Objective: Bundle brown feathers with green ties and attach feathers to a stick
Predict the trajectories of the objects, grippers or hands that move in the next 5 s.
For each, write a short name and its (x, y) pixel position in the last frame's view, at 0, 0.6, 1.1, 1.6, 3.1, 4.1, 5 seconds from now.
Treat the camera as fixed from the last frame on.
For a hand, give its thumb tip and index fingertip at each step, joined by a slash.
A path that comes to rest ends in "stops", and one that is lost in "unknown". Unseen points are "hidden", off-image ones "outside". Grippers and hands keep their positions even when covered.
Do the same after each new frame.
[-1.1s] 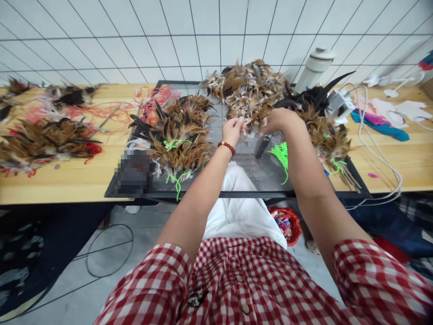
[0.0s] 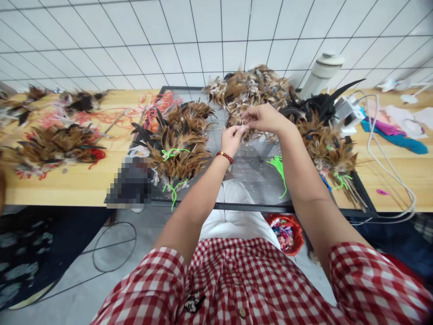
small bunch of brown feathers: (242, 133) (242, 130) (236, 128) (237, 129) (238, 130) (236, 130) (224, 132)
left hand: (244, 125)/(245, 129) (242, 125)/(244, 127) (235, 120)/(237, 123) (237, 119)/(238, 124) (239, 119)/(239, 124) (238, 116)/(237, 123) (214, 106)/(221, 113)
right hand: (244, 128)/(241, 122) (242, 123)/(247, 124) (241, 126)/(245, 127) (236, 124)/(236, 120) (239, 120)/(234, 121) (233, 121)/(230, 121) (241, 134)/(238, 131)

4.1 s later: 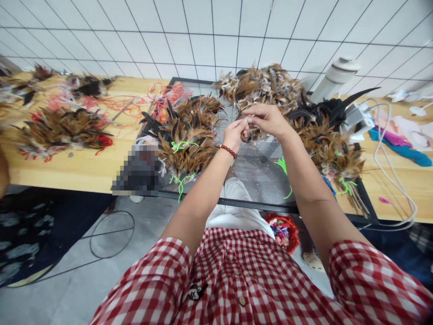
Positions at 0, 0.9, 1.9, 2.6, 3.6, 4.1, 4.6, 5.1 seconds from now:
small bunch of brown feathers: (246, 129) (233, 130) (242, 128) (246, 126) (246, 128) (234, 127) (244, 128) (246, 131)
left hand: (250, 115)/(248, 122) (227, 103)/(232, 110) (241, 113)/(241, 119) (249, 116)/(247, 120) (248, 112)/(246, 121) (232, 109)/(234, 119) (247, 114)/(245, 120) (248, 116)/(247, 122)
right hand: (245, 120)/(241, 120) (250, 134)/(247, 130) (259, 121)/(264, 120) (253, 122)/(250, 115) (254, 121)/(252, 121) (253, 142)/(245, 143) (248, 123)/(242, 125) (249, 128)/(243, 128)

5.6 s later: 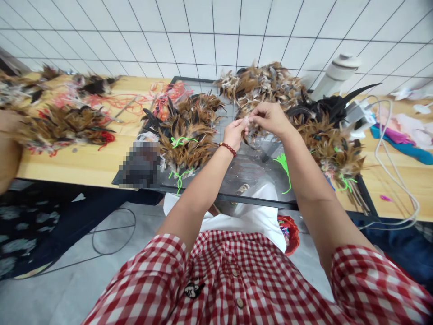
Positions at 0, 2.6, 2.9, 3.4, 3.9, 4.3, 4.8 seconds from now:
small bunch of brown feathers: (246, 129) (269, 107) (251, 126) (234, 123) (224, 126) (227, 129) (227, 129)
left hand: (252, 116)/(248, 121) (283, 105)/(286, 105) (258, 113)/(253, 119) (229, 108)/(232, 109) (224, 113)/(225, 116) (226, 117)/(226, 120) (223, 118)/(225, 119)
right hand: (249, 118)/(249, 121) (255, 106)/(262, 111) (248, 112)/(253, 114) (247, 111)/(249, 115) (241, 131)/(241, 132) (248, 119)/(249, 122) (241, 125)/(240, 124)

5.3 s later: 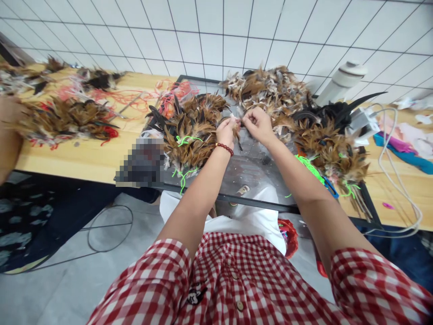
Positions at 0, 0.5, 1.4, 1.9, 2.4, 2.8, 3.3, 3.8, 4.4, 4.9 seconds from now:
small bunch of brown feathers: (236, 129) (236, 127) (246, 126) (237, 126) (228, 127) (229, 128) (233, 129) (234, 130) (245, 126) (246, 127)
left hand: (235, 116)/(236, 119) (237, 115)/(236, 117) (251, 118)/(247, 122) (236, 108)/(237, 113) (225, 113)/(230, 115) (226, 115)/(230, 118) (230, 113)/(232, 115) (234, 108)/(234, 119) (250, 117)/(247, 123) (250, 118)/(248, 124)
right hand: (243, 119)/(245, 122) (239, 126)/(241, 129) (247, 109)/(246, 116) (244, 118)/(248, 121) (242, 131)/(236, 125) (241, 128)/(234, 122) (234, 128)/(232, 121) (234, 129)/(233, 124) (243, 119)/(244, 114) (249, 114)/(251, 116)

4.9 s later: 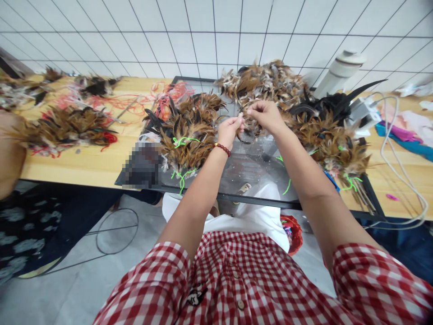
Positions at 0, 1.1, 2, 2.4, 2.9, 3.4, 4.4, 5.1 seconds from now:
left hand: (246, 116)/(244, 122) (236, 116)/(237, 119) (234, 112)/(237, 113) (236, 109)/(240, 113) (241, 111)/(242, 117) (248, 115)/(245, 122) (247, 120)/(245, 125) (245, 117)/(244, 122)
right hand: (244, 111)/(246, 114) (249, 115)/(249, 113) (239, 105)/(246, 111) (241, 106)/(247, 111) (237, 113)/(244, 115) (237, 114)/(243, 118) (249, 125)/(247, 123) (244, 111)/(249, 111)

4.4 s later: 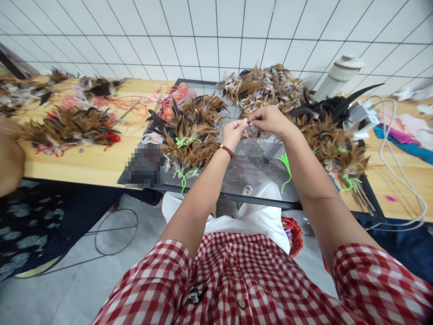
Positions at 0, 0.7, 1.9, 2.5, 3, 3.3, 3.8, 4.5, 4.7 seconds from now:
small bunch of brown feathers: (246, 129) (243, 127) (237, 126) (234, 127) (239, 126) (241, 125) (242, 125) (245, 129) (246, 128)
left hand: (249, 121)/(247, 126) (247, 118)/(245, 123) (239, 111)/(239, 118) (235, 113)/(238, 120) unknown
right hand: (251, 126)/(249, 124) (246, 112)/(251, 113) (243, 118)/(246, 118) (250, 120)/(250, 122) (249, 118)/(250, 120) (250, 112)/(252, 114) (245, 109)/(251, 111) (243, 112)/(247, 114) (243, 106)/(247, 113)

